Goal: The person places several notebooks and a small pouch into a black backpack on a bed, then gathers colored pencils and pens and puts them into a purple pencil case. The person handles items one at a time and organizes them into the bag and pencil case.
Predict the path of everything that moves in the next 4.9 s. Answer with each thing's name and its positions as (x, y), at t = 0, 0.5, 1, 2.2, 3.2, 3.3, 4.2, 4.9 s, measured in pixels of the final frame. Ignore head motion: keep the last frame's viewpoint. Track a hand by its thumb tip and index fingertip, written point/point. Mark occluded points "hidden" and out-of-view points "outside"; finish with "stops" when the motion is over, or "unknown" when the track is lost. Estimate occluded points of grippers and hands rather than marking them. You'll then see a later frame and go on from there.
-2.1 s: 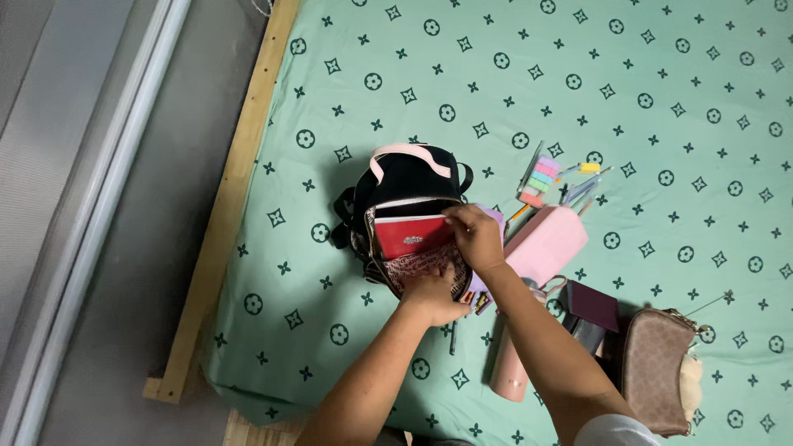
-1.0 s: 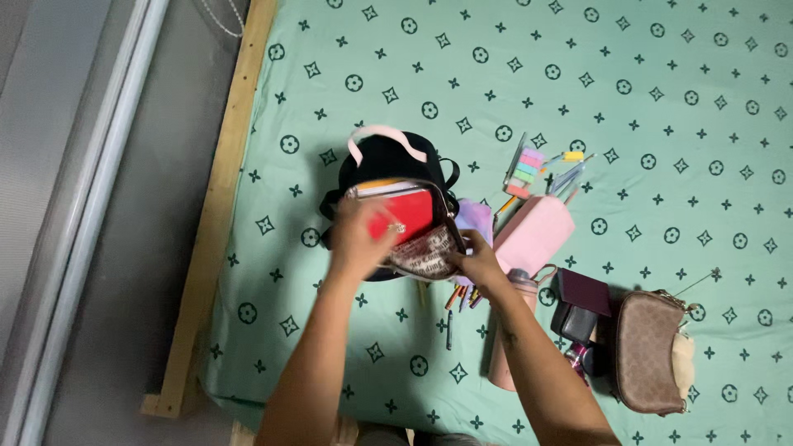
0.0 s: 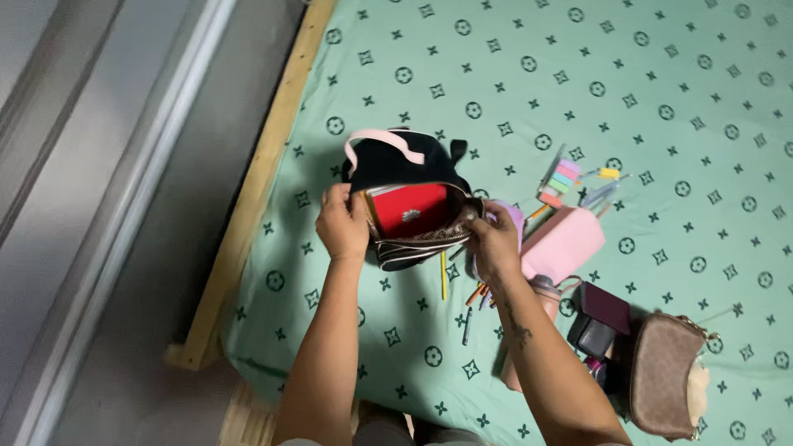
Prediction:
black backpack with pink handle: (406, 198) (281, 222) (238, 222) (245, 239) (245, 239) (245, 239) (245, 239) (244, 231)
fluffy purple pencil case: (506, 223) (506, 223) (506, 223) (506, 223) (511, 255) (505, 261) (421, 284) (405, 280)
left hand: (356, 192)/(350, 188) (224, 234)/(218, 234) (196, 247)/(188, 247) (389, 287)/(389, 281) (467, 309)/(463, 305) (462, 298)/(458, 296) (413, 298)/(402, 292) (312, 297)/(306, 282)
right hand: (471, 219)/(478, 203) (341, 205)/(346, 174) (296, 218)/(306, 187) (414, 295)/(416, 290) (504, 288)/(510, 284) (496, 296)/(502, 289) (442, 342)/(441, 315) (327, 283)/(304, 270)

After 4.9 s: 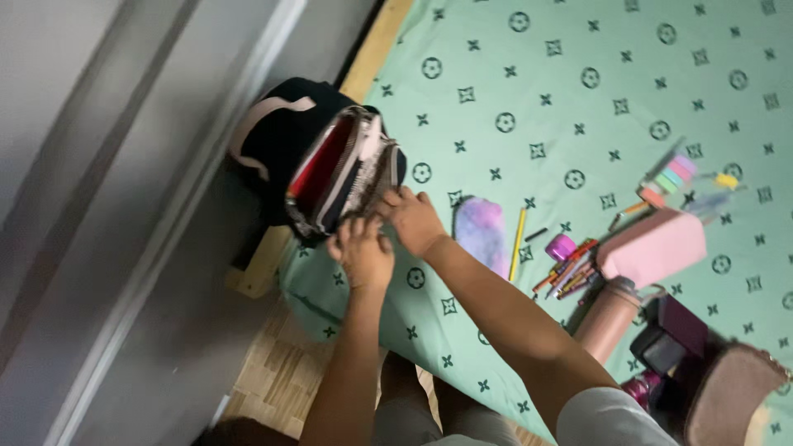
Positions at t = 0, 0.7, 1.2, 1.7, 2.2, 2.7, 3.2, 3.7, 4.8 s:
black backpack with pink handle: (320, 159) (319, 174) (325, 171) (325, 171) (325, 171) (313, 178) (326, 184) (344, 201) (342, 188)
fluffy purple pencil case: (481, 235) (481, 235) (489, 250) (472, 243) (486, 258) stops
small shiny magenta sharpener: (560, 248) (560, 248) (561, 256) (538, 238) (462, 234) (373, 193) (382, 215) hidden hidden
left hand: (379, 239)/(374, 223) (384, 234)/(368, 227) (496, 264)/(496, 243) (512, 283)/(512, 269) (468, 244)/(458, 226) (387, 246)/(377, 222) (398, 259)/(399, 231) (402, 253)/(386, 218) (530, 259)/(528, 233)
right hand: (398, 226)/(377, 210) (412, 241)/(396, 230) (555, 258)/(568, 242) (539, 244)/(546, 237) (482, 241)/(484, 220) (384, 199)/(382, 183) (410, 189)/(408, 181) (455, 274)/(456, 261) (581, 281)/(625, 286)

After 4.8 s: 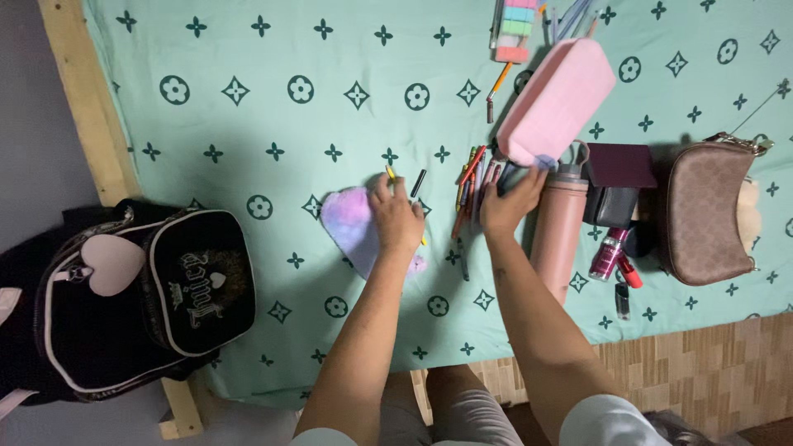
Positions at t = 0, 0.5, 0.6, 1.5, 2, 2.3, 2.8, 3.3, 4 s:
fluffy purple pencil case: (359, 230) (359, 230) (359, 230) (359, 230) (359, 230) (373, 235) (371, 238) (371, 261) (366, 260)
bunch of colored crayons: (477, 188) (452, 176) (448, 175) (436, 185) (426, 202) (443, 225) stops
yellow colored pencil: (405, 204) (405, 204) (405, 204) (409, 215) (419, 247) (427, 264) stops
orange pencil with eraser: (501, 78) (501, 78) (501, 78) (493, 73) (498, 105) stops
left hand: (419, 206)/(401, 178) (390, 205)/(384, 169) (390, 206)/(385, 169) (410, 178)/(390, 146) (419, 209)/(417, 178) (403, 247)/(373, 219) (411, 257)/(373, 224) (384, 302)/(358, 267) (367, 304)/(371, 290)
right hand: (491, 184)/(536, 166) (445, 180)/(480, 150) (435, 174)/(477, 142) (455, 122)/(467, 92) (440, 212)/(428, 187) (467, 251)/(461, 236) (465, 281)/(477, 275) (401, 292)/(397, 279) (401, 270)/(381, 229)

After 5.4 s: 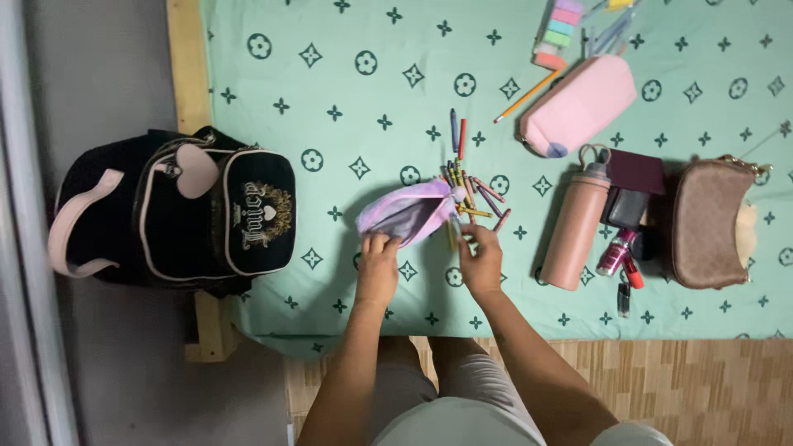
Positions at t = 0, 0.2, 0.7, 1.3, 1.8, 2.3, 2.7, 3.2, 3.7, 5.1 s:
dark gray-green crayon: (457, 228) (410, 217) (399, 221) (399, 221) (399, 221) (399, 221) (399, 221) (399, 221) (399, 221) hidden
pink crayon: (501, 222) (501, 222) (501, 222) (501, 222) (501, 222) (501, 222) (501, 222) (501, 222) (500, 221) (395, 225)
left hand: (392, 255)/(398, 239) (393, 251)/(400, 240) (394, 245)/(391, 228) (366, 203)/(357, 194) (406, 237)/(412, 226) (394, 223)/(390, 221) (395, 227)/(394, 229) (410, 250)/(410, 231) (404, 266)/(402, 246) (404, 255)/(397, 239)
right hand: (459, 239)/(462, 230) (432, 222)/(424, 214) (428, 239)/(422, 229) (438, 241)/(429, 234) (439, 236)/(430, 227) (438, 238)/(435, 236) (440, 242)/(427, 235) (478, 235)/(481, 229) (490, 232)/(498, 234) (456, 228)/(465, 226)

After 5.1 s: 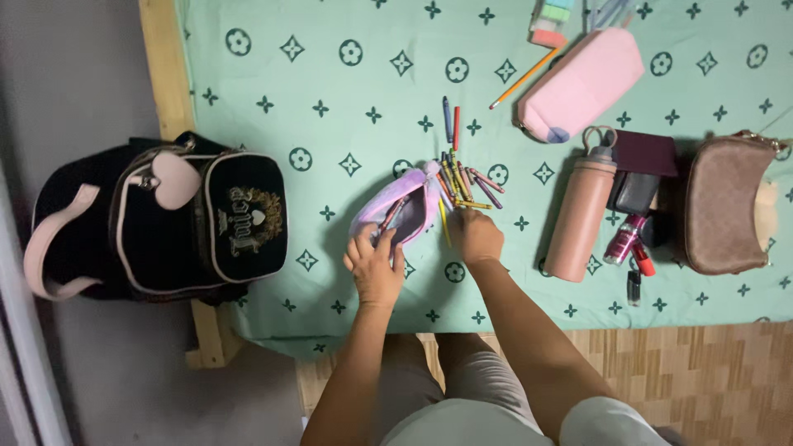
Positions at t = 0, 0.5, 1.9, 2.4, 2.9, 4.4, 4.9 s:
black backpack with pink handle: (159, 221) (159, 221) (138, 235) (148, 241) (161, 231) stops
fluffy purple pencil case: (396, 208) (398, 212) (331, 265) (331, 265) (382, 220) (394, 220) (392, 217)
lavender pen: (447, 198) (473, 208) (214, 224) hidden hidden hidden hidden
yellow crayon: (475, 204) (475, 204) (475, 204) (475, 204) (472, 212) (397, 221) (395, 216)
left hand: (400, 247)/(392, 230) (425, 245)/(422, 230) (261, 272)/(238, 250) (281, 259)/(264, 244) (399, 263)/(397, 249) (396, 233)/(390, 227) (393, 230)/(393, 215)
right hand: (454, 218)/(463, 216) (478, 239)/(483, 237) (200, 210)/(180, 214) (281, 195)/(283, 193) (467, 217)/(468, 212) (420, 256)/(421, 253) (436, 250)/(437, 250)

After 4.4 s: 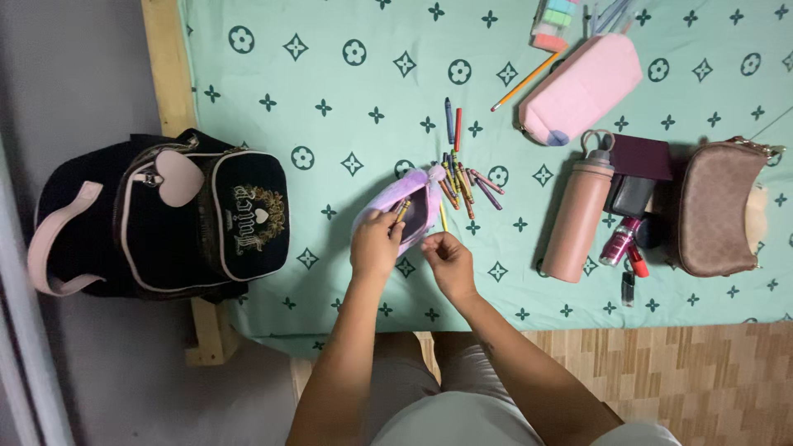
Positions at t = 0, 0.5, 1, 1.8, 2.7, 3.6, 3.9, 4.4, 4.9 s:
orange crayon: (449, 193) (449, 193) (448, 189) (454, 193) (400, 208) (407, 213) (407, 220) hidden hidden
left hand: (401, 224)/(394, 218) (397, 221)/(398, 206) (431, 247)/(430, 238) (431, 239)/(431, 232) (404, 227)/(399, 221) (402, 242)/(408, 210) (395, 253)/(396, 237) (385, 250)/(391, 241) (416, 248)/(419, 237)
right hand: (424, 247)/(425, 245) (441, 242)/(441, 242) (460, 211)/(462, 207) (458, 214)/(462, 211) (426, 235)/(426, 234) (443, 210)/(452, 203) (440, 217)/(446, 212) (422, 219)/(429, 218) (456, 210)/(459, 200)

